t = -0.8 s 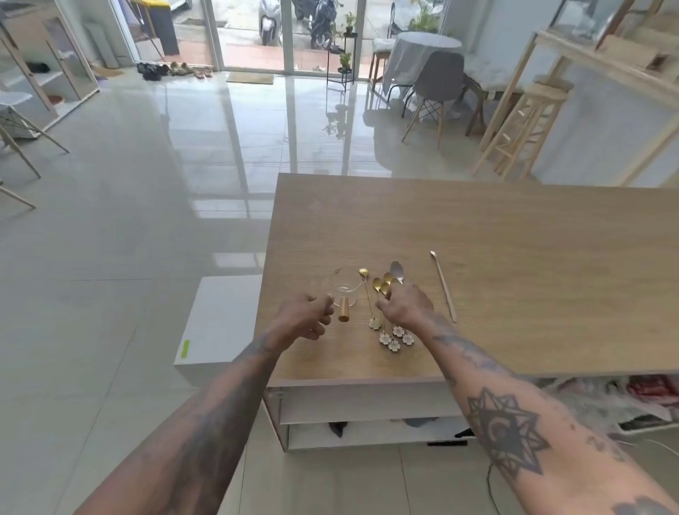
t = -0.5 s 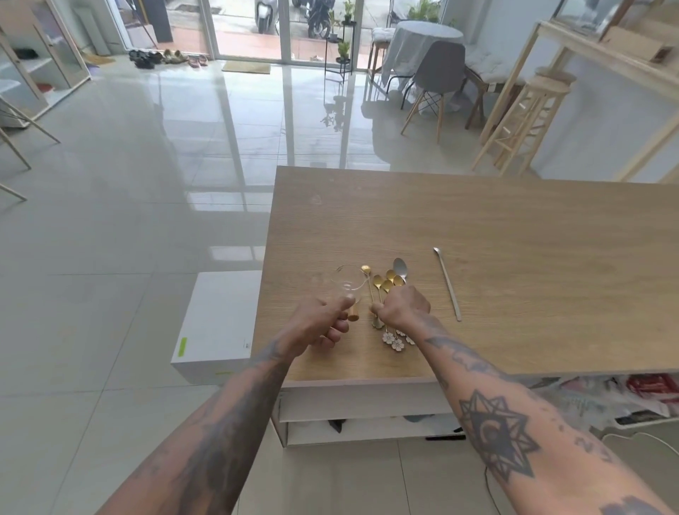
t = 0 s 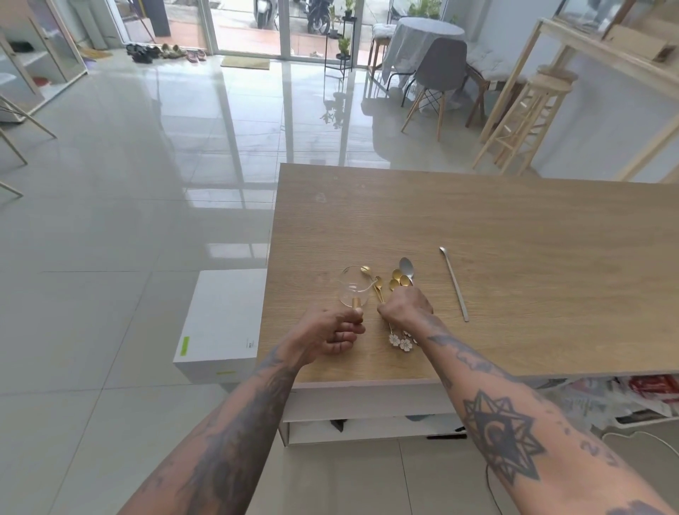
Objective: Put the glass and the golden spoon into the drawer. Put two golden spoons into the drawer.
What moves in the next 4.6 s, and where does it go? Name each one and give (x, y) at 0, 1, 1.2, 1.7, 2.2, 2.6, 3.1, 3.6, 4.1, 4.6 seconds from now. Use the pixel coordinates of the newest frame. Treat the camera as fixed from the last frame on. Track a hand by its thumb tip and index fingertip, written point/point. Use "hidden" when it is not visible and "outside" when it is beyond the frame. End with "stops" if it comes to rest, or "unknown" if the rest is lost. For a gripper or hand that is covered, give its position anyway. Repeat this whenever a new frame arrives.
small glass cup with wooden handle: (355, 287) (354, 217) (374, 255) (389, 448) (347, 490) (331, 398) (322, 359) (326, 370) stops
pair of golden flower-handled spoons: (380, 296) (421, 213) (446, 251) (465, 418) (410, 491) (372, 421) (352, 363) (363, 378) stops
left hand: (364, 312)/(363, 320) (363, 253)/(358, 263) (386, 296)/(381, 302) (401, 486)/(402, 493) outside (333, 419)/(335, 423) (326, 373)/(327, 381) (318, 407)/(320, 411) (373, 399)/(375, 410) (390, 306)/(391, 312)
right hand: (386, 303)/(392, 307) (419, 219)/(424, 241) (446, 257)/(446, 275) (463, 417)/(470, 428) (409, 492)/(415, 502) (373, 421)/(380, 430) (355, 366)/(353, 370) (402, 391)/(410, 407) (507, 389)/(499, 393) (469, 317)/(462, 324)

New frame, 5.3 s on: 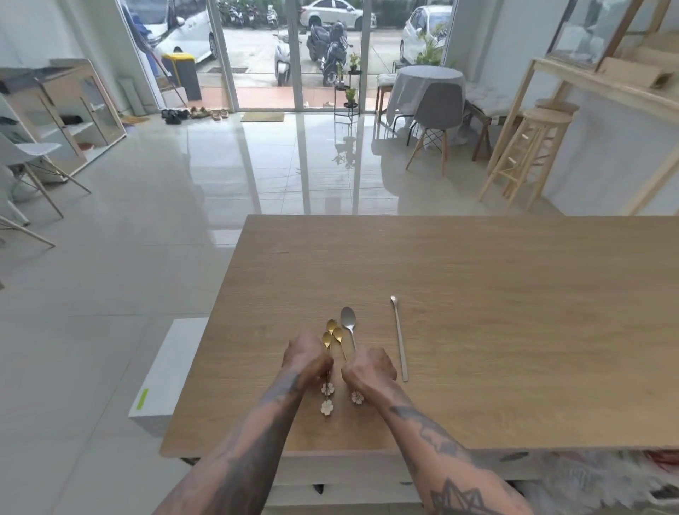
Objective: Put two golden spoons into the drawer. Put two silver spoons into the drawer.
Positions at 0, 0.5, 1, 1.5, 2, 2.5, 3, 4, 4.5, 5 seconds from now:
pair of golden flower-handled spoons: (329, 368) (312, 348) (186, 350) outside outside (302, 447) (299, 461) stops
golden flower-handled spoon: (347, 364) (358, 346) (332, 348) outside outside (343, 445) (351, 455) stops
long silver spoon: (353, 342) (353, 342) (353, 342) (353, 342) (353, 342) (353, 342) (353, 342) (353, 342) (356, 354) (321, 350)
left hand: (325, 366)/(325, 367) (317, 350)/(311, 363) (203, 332)/(200, 351) outside outside (301, 440)/(291, 441) (290, 441)/(294, 439) (332, 362)/(337, 369) (358, 355)/(355, 357) (324, 351)/(318, 364)
right hand: (361, 366)/(358, 373) (365, 349)/(367, 357) (345, 335)/(350, 382) outside outside (351, 443)/(356, 450) (361, 443)/(363, 451) (411, 349)/(411, 356) (402, 337)/(405, 341) (399, 348)/(394, 361)

